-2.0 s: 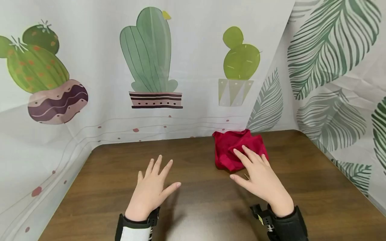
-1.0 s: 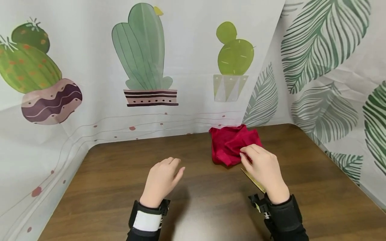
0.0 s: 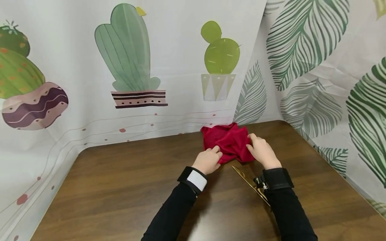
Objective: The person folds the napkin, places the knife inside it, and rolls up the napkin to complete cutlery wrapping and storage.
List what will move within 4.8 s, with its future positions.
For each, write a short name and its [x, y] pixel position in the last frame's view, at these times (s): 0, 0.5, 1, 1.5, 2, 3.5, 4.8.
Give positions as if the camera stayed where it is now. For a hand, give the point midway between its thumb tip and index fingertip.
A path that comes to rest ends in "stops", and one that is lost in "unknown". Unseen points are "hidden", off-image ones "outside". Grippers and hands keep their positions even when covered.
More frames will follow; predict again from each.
red cloth napkin: [228, 142] [227, 142] [224, 142] [205, 149] [186, 163] [178, 179] [176, 180]
left hand: [216, 161] [214, 164] [193, 158] [159, 162] [121, 172] [104, 192] [110, 212]
right hand: [245, 141] [241, 144] [240, 137] [240, 136] [245, 135] [237, 143] [225, 186]

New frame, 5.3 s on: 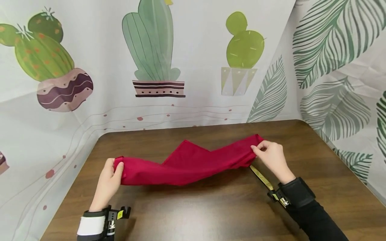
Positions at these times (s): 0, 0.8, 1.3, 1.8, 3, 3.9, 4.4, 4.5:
red cloth napkin: [190, 167] [193, 120] [198, 142] [206, 174] [209, 184] [210, 177] stops
left hand: [119, 163] [107, 108] [115, 134] [131, 196] [129, 220] [165, 170] stops
right hand: [252, 149] [264, 89] [268, 104] [262, 152] [264, 174] [252, 135] [248, 130] [249, 129]

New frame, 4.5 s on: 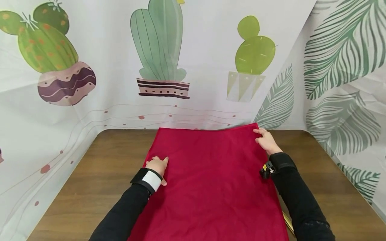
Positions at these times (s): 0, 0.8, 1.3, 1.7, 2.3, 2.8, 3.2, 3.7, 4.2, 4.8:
gold table knife: [288, 224] [288, 224] [288, 224] [288, 224] [288, 224] [294, 221] [293, 220] [299, 200] [300, 196] [297, 195]
left hand: [164, 171] [163, 180] [160, 191] stops
right hand: [252, 135] [242, 194] [244, 206] [246, 201] [278, 209] [282, 212] [284, 212] [307, 205] [304, 200] [257, 224]

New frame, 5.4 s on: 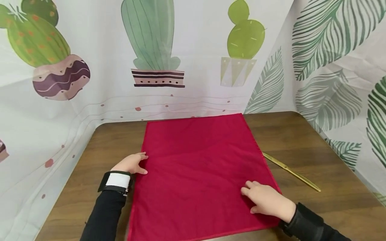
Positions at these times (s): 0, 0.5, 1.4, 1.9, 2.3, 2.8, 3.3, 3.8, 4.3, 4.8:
red cloth napkin: [203, 170] [203, 170] [203, 170] [204, 170] [203, 170] [207, 166] [210, 171] [217, 173] [219, 174] [213, 165]
left hand: [145, 165] [148, 163] [146, 166] [144, 165] [136, 166] [147, 166] [142, 164] [138, 166] [125, 175] [114, 182]
right hand: [244, 204] [197, 223] outside outside [156, 205] [189, 183] [221, 192] [269, 200] [264, 151] [227, 114]

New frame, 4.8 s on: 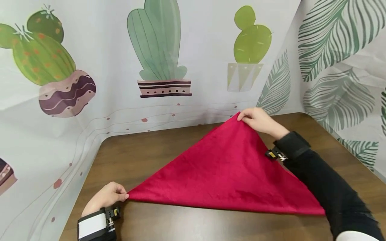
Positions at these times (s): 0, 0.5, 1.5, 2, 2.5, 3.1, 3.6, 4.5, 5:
red cloth napkin: [227, 174] [219, 173] [216, 175] [217, 173] [221, 172] [221, 172] [223, 172] [217, 172] [213, 171]
left hand: [125, 198] [124, 197] [123, 196] [127, 194] [139, 185] [167, 164] [175, 155] [167, 158] [163, 163]
right hand: [238, 120] [221, 129] [215, 134] [220, 132] [242, 145] [296, 179] [322, 193] [311, 186] [303, 174]

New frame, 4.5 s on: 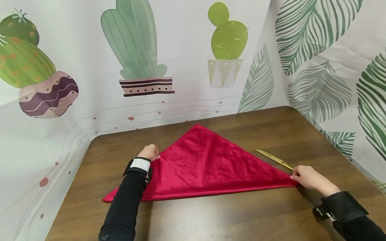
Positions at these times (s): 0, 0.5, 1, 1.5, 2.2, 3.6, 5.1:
left hand: [156, 155] [151, 161] [136, 175] [152, 175] [194, 194] [125, 203] [204, 206]
right hand: [289, 178] [282, 167] [285, 168] [265, 163] [201, 192] unknown

